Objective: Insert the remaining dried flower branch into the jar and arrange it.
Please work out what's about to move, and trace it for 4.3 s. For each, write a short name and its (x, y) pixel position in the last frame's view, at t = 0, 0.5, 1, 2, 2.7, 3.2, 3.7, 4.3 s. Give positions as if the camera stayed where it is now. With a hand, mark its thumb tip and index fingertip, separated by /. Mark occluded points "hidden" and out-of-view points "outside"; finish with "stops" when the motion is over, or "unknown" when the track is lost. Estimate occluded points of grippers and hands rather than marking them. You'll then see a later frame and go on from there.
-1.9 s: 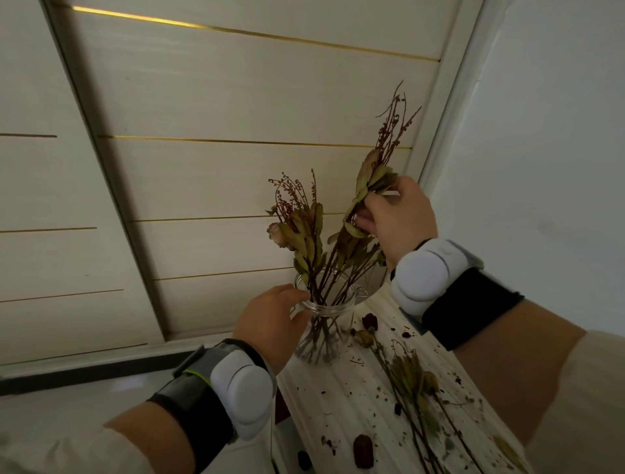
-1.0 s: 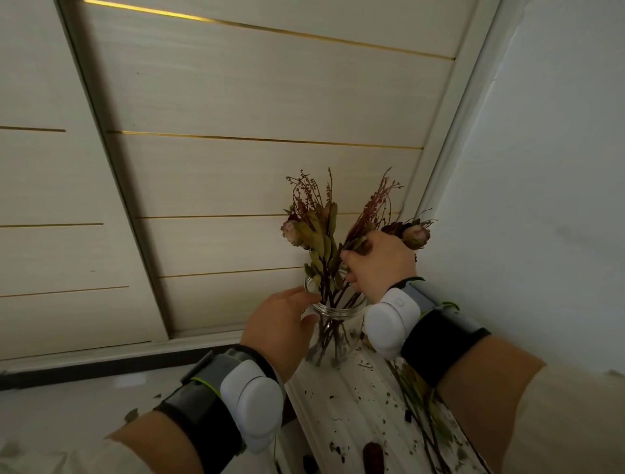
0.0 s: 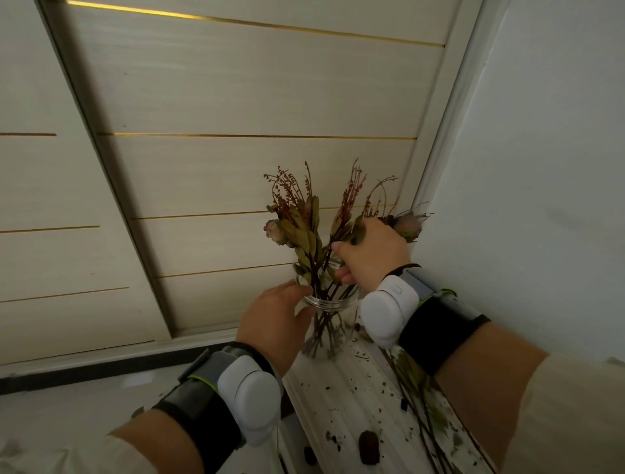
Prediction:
dried yellow-pink rose: (400, 383) (400, 383) (400, 383) (400, 383) (400, 383) (406, 401) (405, 410) (408, 405)
dried pale pink rosebud: (469, 442) (469, 442) (469, 442) (469, 442) (469, 442) (456, 415) (462, 432) (424, 405)
dried dark red rose: (409, 389) (409, 389) (409, 389) (409, 389) (409, 389) (409, 389) (409, 389) (419, 409)
left hand: (314, 296)/(312, 274) (329, 292)/(321, 277) (370, 292)/(365, 282) (427, 375)/(415, 360) (401, 376)/(390, 366) (403, 364)/(387, 380) (401, 384)/(401, 386) (412, 393)/(411, 395)
right hand: (336, 239)/(351, 240) (356, 258)/(346, 267) (421, 289)/(412, 295) (486, 376)/(477, 370) (457, 414)/(462, 409) (466, 412)/(456, 409) (463, 396)/(454, 394) (406, 367)/(431, 359)

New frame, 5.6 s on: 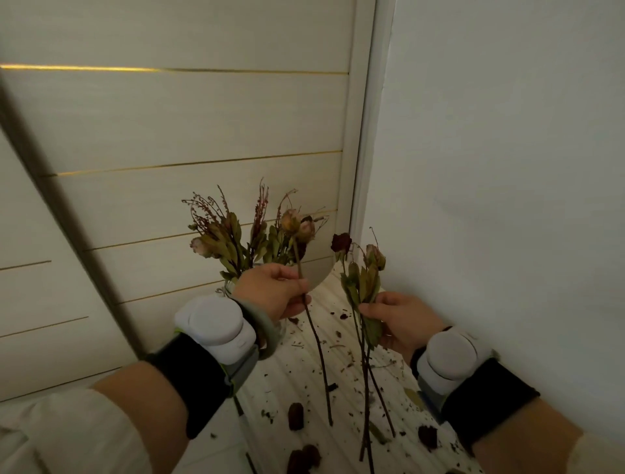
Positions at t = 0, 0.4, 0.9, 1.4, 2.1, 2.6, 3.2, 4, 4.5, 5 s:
dried yellow-pink rose: (307, 308) (244, 252) (184, 217) (180, 203) (206, 212) (241, 236) (252, 251) (261, 252) (264, 248) (265, 243)
dried pale pink rosebud: (369, 337) (338, 307) (333, 304) (366, 347) (383, 373) hidden hidden hidden hidden hidden
dried dark red rose: (360, 332) (331, 303) (329, 305) (362, 345) (372, 373) (377, 395) stops
dried branch with green leaves: (365, 323) (332, 287) (327, 285) (361, 334) (377, 364) hidden hidden hidden (381, 387) (381, 387)
left hand: (307, 284)/(305, 278) (245, 232)/(245, 226) (184, 202)/(183, 196) (178, 190)/(178, 182) (205, 200)/(208, 194) (244, 224)/(247, 217) (255, 245)/(258, 241) (258, 248)/(260, 246) (259, 250)/(253, 247) (307, 271)/(307, 273)
right hand: (356, 308)/(368, 313) (328, 273)/(332, 278) (329, 280)/(330, 282) (361, 336)/(363, 342) (366, 350)/(385, 352) (343, 315)/(351, 306) (327, 324)/(332, 313) (321, 308)/(327, 303) (322, 294)/(328, 290) (343, 294)/(348, 291)

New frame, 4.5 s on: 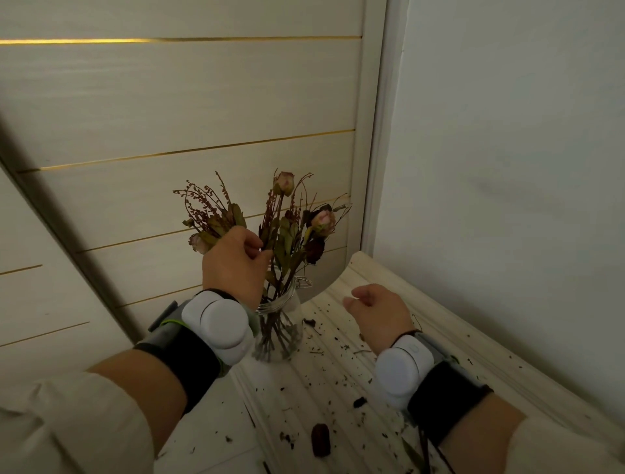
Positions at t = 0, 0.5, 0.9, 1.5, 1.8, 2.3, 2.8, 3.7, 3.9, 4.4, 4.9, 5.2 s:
dried pale pink rosebud: hidden hidden (427, 429) (427, 429) (427, 429) (428, 416) (423, 418) (429, 398) (436, 394) (433, 381) (396, 303) (335, 224)
dried branch with green leaves: (422, 438) (422, 438) (422, 438) (422, 438) (422, 438) (433, 408) (422, 403) (409, 397) (394, 390) (371, 388) stops
left hand: (268, 246)/(262, 244) (328, 270)/(329, 272) (377, 345)/(382, 344) (408, 402)/(404, 396) (418, 408)/(408, 398) (419, 411)/(421, 424) (405, 402)/(404, 414) (401, 399)/(409, 420) (386, 395)/(393, 412) (362, 392)/(371, 410) (311, 300)/(313, 305) (264, 271)/(262, 275)
right hand: (345, 295)/(351, 289) (371, 295)/(375, 289) (415, 329)/(417, 324) (433, 380)/(432, 374) (430, 388)/(428, 382) (427, 387)/(423, 387) (424, 376)/(421, 391) (426, 364)/(421, 369) (434, 357)/(433, 364) (433, 338)/(429, 346) (403, 257)/(397, 262) (347, 188)/(343, 193)

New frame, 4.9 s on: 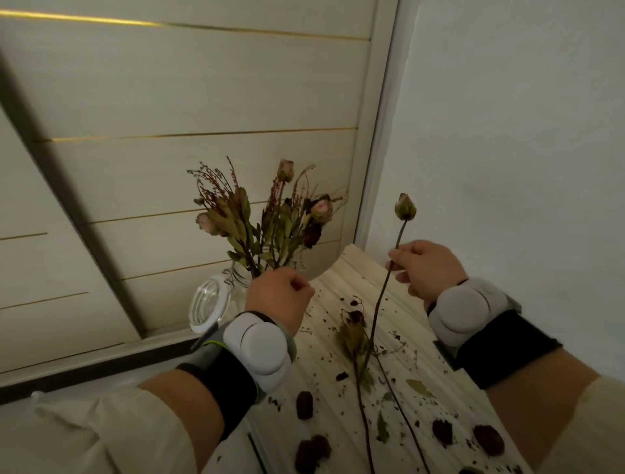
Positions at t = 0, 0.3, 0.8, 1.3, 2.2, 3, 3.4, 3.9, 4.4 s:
dried pale pink rosebud: (384, 288) (337, 213) (294, 174) (277, 197) (265, 244) (267, 252) stops
left hand: (309, 281)/(310, 286) (269, 252)/(267, 255) (262, 273)/(227, 247) (267, 283)/(242, 260) (254, 288)/(244, 264) (254, 288)/(245, 265) (256, 287)/(246, 265) (253, 284)/(241, 262) (281, 291)/(255, 263)
right hand: (393, 249)/(388, 253) (349, 183)/(345, 188) (303, 147)/(301, 149) (281, 179)/(283, 182) (268, 231)/(268, 236) (267, 244)/(271, 249) (272, 240)/(278, 247) (269, 247)/(266, 252) (347, 267)/(341, 273)

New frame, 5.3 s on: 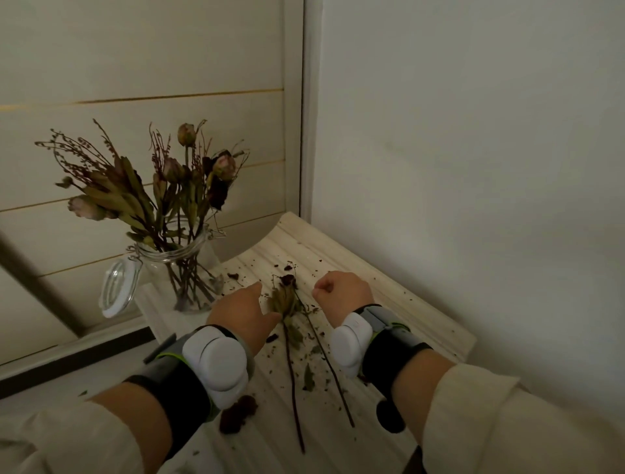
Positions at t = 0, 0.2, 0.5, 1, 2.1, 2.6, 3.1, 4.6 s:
dried dark red rose: (319, 344) (319, 344) (318, 341) (316, 335) (334, 309) (316, 258) (248, 215) (180, 200)
left hand: (282, 306)/(259, 272) (285, 312)/(263, 281) (282, 315)/(268, 291) (276, 324)/(257, 294) (261, 312)/(241, 280) (230, 281)/(203, 242) (169, 261)/(136, 218) (154, 265)/(139, 226)
right hand: (316, 284)/(314, 285) (312, 295)/(313, 290) (302, 305)/(310, 294) (296, 314)/(308, 306) (323, 283)/(319, 278) (306, 226)/(302, 222) (238, 158)/(235, 158) (164, 179)/(175, 189)

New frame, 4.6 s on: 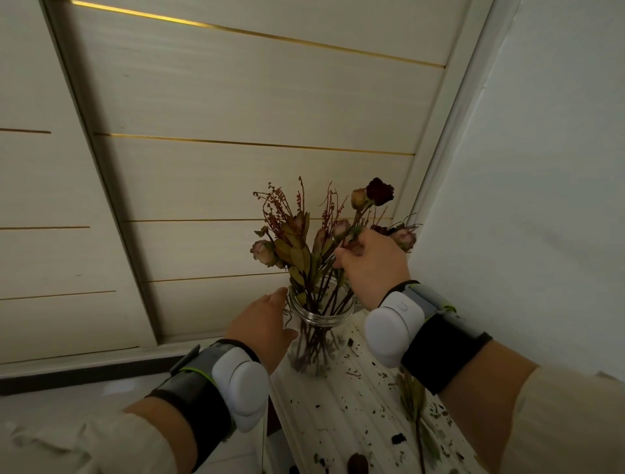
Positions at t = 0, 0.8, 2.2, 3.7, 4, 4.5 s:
dried yellow-pink rose: (346, 240) (346, 240) (366, 258) (363, 251) stops
dried dark red rose: (346, 264) (326, 279) (365, 273) (357, 277) stops
left hand: (297, 321)/(287, 275) (297, 323)/(287, 277) (311, 321)/(294, 281) (315, 323)/(288, 275) (315, 318)/(287, 275) (338, 323)/(314, 294)
right hand: (340, 242)/(344, 251) (319, 274)/(329, 287) (344, 256)/(363, 263) (340, 285)/(372, 273) (370, 307)/(393, 290) (460, 364)/(456, 347)

